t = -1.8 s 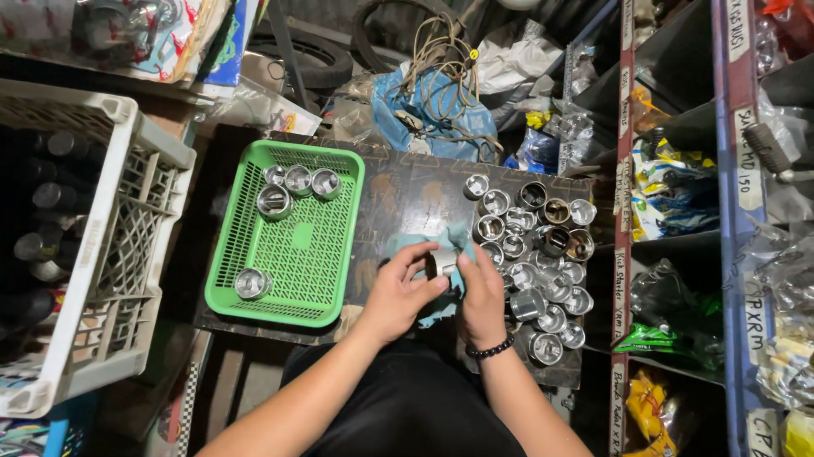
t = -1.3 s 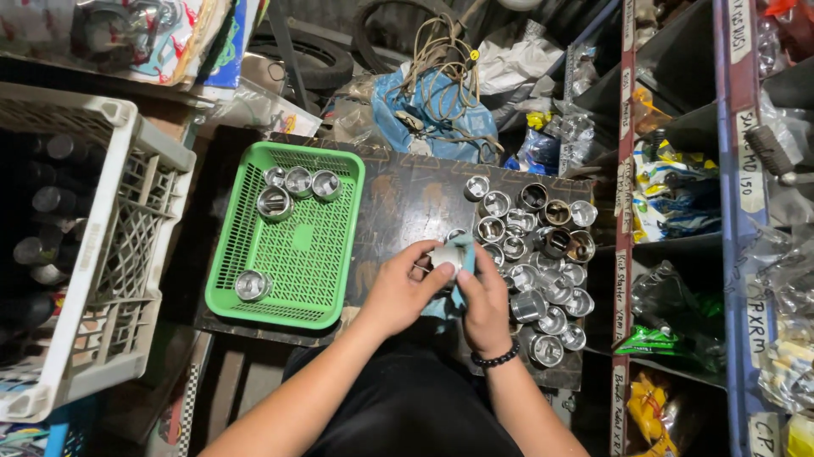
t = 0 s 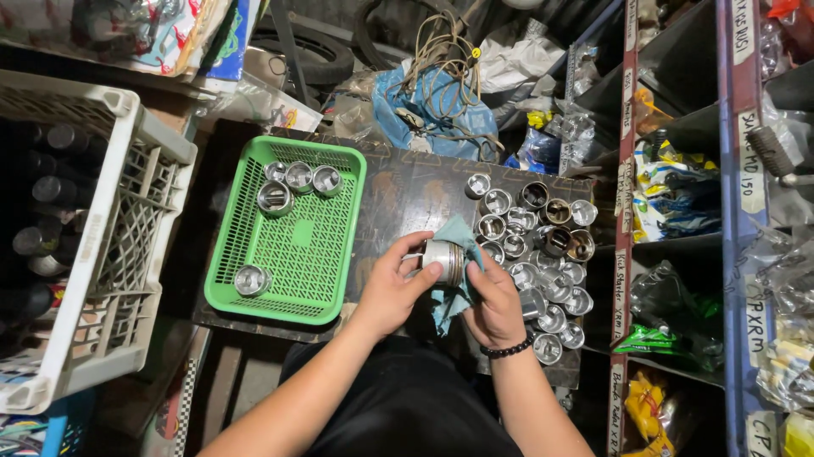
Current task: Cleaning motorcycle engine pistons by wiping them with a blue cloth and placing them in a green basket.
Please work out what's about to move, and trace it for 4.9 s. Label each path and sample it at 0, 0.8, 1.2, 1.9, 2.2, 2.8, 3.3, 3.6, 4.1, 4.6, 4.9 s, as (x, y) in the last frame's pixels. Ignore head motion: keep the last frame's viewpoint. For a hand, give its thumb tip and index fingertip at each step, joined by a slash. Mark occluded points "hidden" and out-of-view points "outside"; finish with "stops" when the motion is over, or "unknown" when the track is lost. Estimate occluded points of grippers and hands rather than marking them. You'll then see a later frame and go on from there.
large stained metal piston: (443, 261) (428, 258) (430, 258) (431, 260) (433, 261) (443, 263) (442, 259) (439, 250) (434, 261) (427, 273) (427, 275)
left hand: (444, 269)/(435, 235) (425, 248)/(414, 243) (424, 240)/(416, 246) (441, 260)/(424, 233) (454, 271)/(433, 236) (455, 277)/(439, 243) (453, 270)/(439, 236) (455, 265)/(424, 244) (455, 272)/(430, 243) (436, 262)/(429, 252) (446, 270)/(435, 254)
right hand: (473, 268)/(465, 237) (452, 264)/(448, 257) (500, 245)/(490, 242) (478, 288)/(468, 254) (459, 280)/(470, 249) (468, 271)/(457, 237) (467, 266)/(464, 232) (466, 269)/(452, 252) (460, 271)/(454, 261) (458, 284)/(456, 242) (456, 283)/(451, 258)

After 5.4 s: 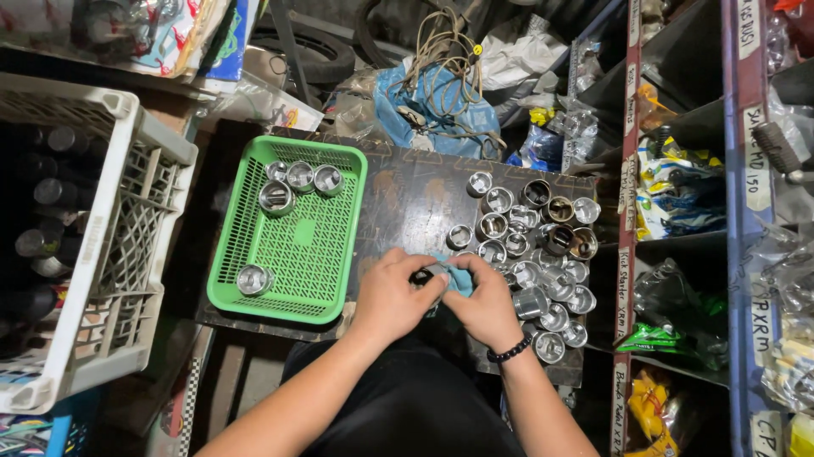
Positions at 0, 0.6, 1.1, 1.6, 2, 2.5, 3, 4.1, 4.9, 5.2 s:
blue cloth: (457, 277) (445, 264) (441, 259) (450, 284) (443, 267) (461, 281) (454, 276) (435, 294) stops
left hand: (443, 281)/(433, 264) (438, 265)/(435, 260) (434, 262)/(416, 256) (403, 248)/(416, 249) (418, 248)/(416, 251) (425, 245)/(436, 252) (430, 250)/(439, 255) (414, 263)/(427, 264) (404, 264)/(420, 264) (401, 261)/(417, 263)
right hand: (441, 282)/(446, 267) (458, 276)/(446, 256) (458, 259)/(449, 259) (474, 255)/(451, 257) (450, 268)/(440, 254) (476, 267)/(461, 251) (471, 276)/(455, 256) (446, 274)/(435, 263) (435, 279)/(424, 262) (452, 268)/(440, 265)

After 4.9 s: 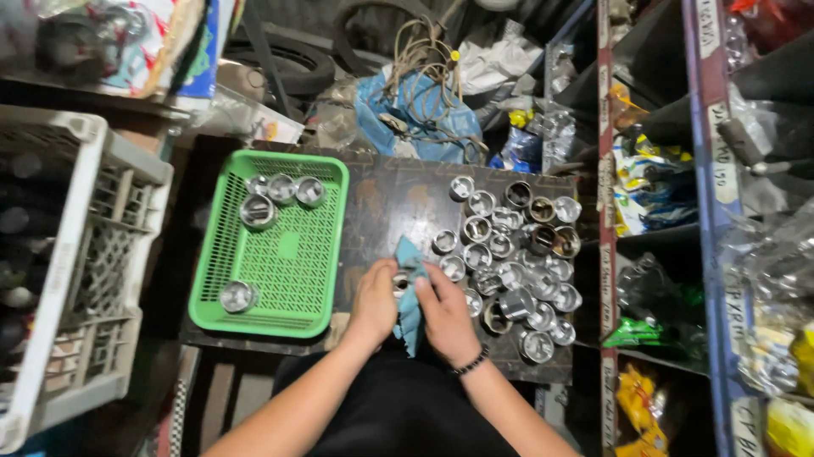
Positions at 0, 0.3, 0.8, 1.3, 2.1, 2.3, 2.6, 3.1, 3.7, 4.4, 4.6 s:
blue cloth: (411, 292) (417, 296) (420, 287) (417, 261) (433, 306) (441, 307) (438, 316) (432, 307) (396, 308) (338, 271) (329, 241)
large stained metal piston: (402, 284) (402, 288) (403, 278) (412, 277) (408, 267) (419, 273) (426, 278) (413, 276) (374, 270) (325, 259) (314, 249)
left hand: (388, 266)/(405, 266) (385, 264)/(402, 265) (380, 254)/(395, 253) (420, 268)/(392, 242) (429, 283)/(400, 238) (439, 292)/(410, 242) (440, 300)/(421, 248) (426, 305)/(404, 245) (386, 296)/(352, 244) (329, 275)/(289, 239) (319, 262)/(282, 231)
right hand: (419, 280)/(407, 264) (436, 268)/(425, 266) (436, 267)/(421, 255) (438, 263)/(426, 252) (453, 268)/(437, 282) (455, 260)/(431, 260) (453, 261)/(432, 259) (438, 260)/(430, 263) (407, 260)/(400, 256) (328, 261)/(325, 256) (319, 245)/(315, 245)

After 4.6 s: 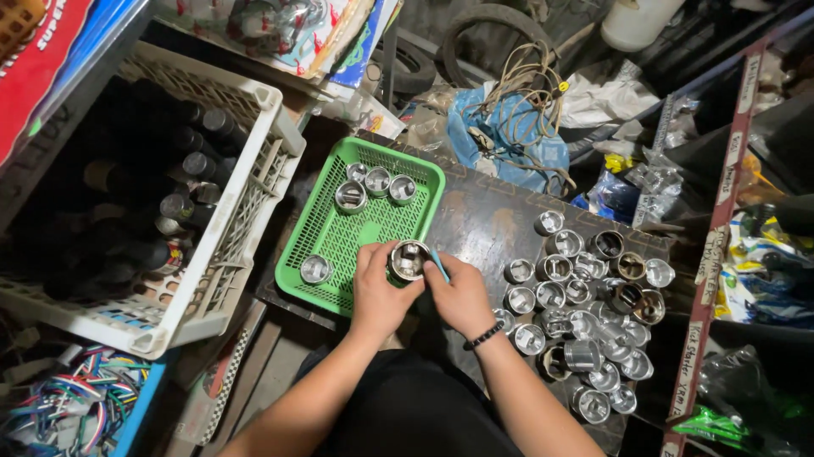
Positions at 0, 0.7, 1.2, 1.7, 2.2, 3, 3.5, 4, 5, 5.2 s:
blue cloth: (439, 264) (401, 205) (391, 207) (402, 209) (495, 253) (534, 303) (538, 292) (543, 276) (503, 290) (509, 294)
large stained metal piston: (410, 261) (391, 213) (382, 201) stops
small silver piston: (519, 272) (519, 272) (519, 272) (519, 272) (519, 272) (519, 272) (516, 270) (515, 267) (478, 260) (479, 263)
left hand: (424, 281)/(398, 243) (400, 229)/(375, 205) (387, 227)/(370, 190) (405, 225)/(380, 188) (488, 273)/(476, 223) (538, 319)/(525, 265) (531, 300)/(521, 256) (537, 281)/(528, 249) (488, 285)/(485, 250) (496, 294)/(489, 257)
right hand: (429, 266)/(423, 264) (388, 209)/(402, 201) (376, 210)/(394, 195) (404, 218)/(409, 193) (501, 263)/(514, 236) (539, 305)/(548, 303) (543, 296)/(554, 276) (549, 276)/(555, 262) (513, 285)/(513, 259) (520, 291)/(515, 263)

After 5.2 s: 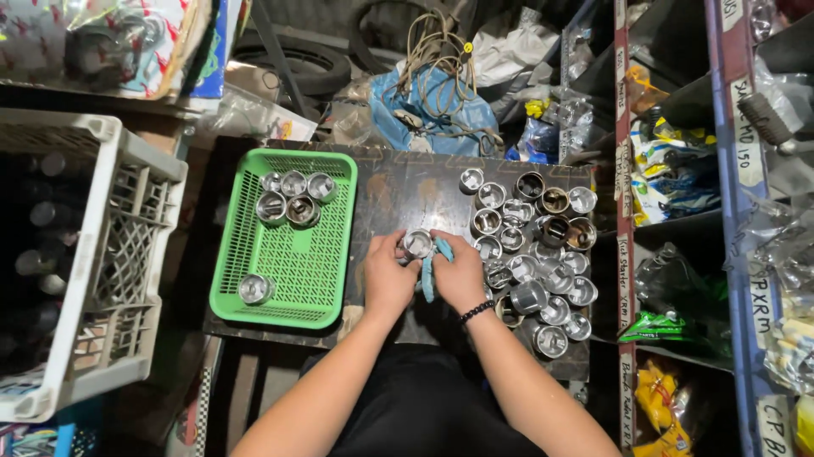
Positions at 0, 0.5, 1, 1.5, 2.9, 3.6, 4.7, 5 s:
blue cloth: (432, 264) (464, 256) (440, 251) (446, 261) (425, 225) (453, 212) (447, 251) (440, 257)
small silver piston: (417, 244) (429, 239) (428, 232) (430, 234) (408, 221) (420, 223) (433, 228) (426, 229)
left hand: (419, 267)/(405, 234) (437, 263)/(420, 224) (439, 254)/(417, 221) (433, 250)/(421, 216) (402, 217)/(401, 202) (422, 225)/(413, 202) (424, 225)/(428, 205) (432, 233)/(431, 209)
right hand: (441, 258)/(431, 233) (474, 236)/(475, 223) (448, 244)/(433, 234) (465, 232)/(439, 236) (421, 258)/(419, 220) (455, 258)/(456, 207) (474, 221)/(459, 225) (441, 224)/(441, 237)

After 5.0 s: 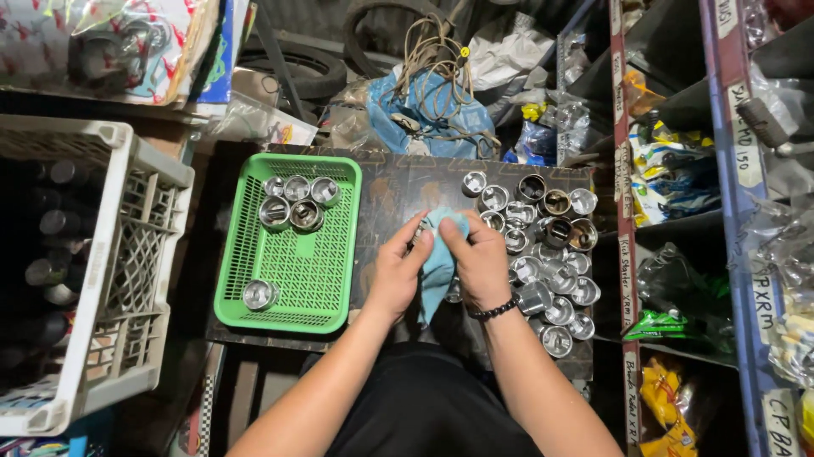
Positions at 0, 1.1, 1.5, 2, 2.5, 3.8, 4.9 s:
blue cloth: (439, 259) (433, 243) (435, 264) (416, 215) (427, 237) (439, 251) (436, 253)
small silver piston: (424, 231) (414, 232) (420, 246) (392, 225) (409, 226) (429, 238) (428, 242)
left hand: (431, 235)/(429, 211) (403, 223)/(422, 215) (414, 233)/(430, 226) (400, 215)/(409, 212) (412, 221)/(418, 205) (421, 230)/(438, 216) (417, 234)/(435, 220)
right hand: (440, 227)/(439, 239) (421, 245)/(422, 226) (419, 254)/(431, 239) (414, 254)/(415, 219) (435, 250)/(426, 221) (432, 251)/(434, 240) (438, 241)/(441, 261)

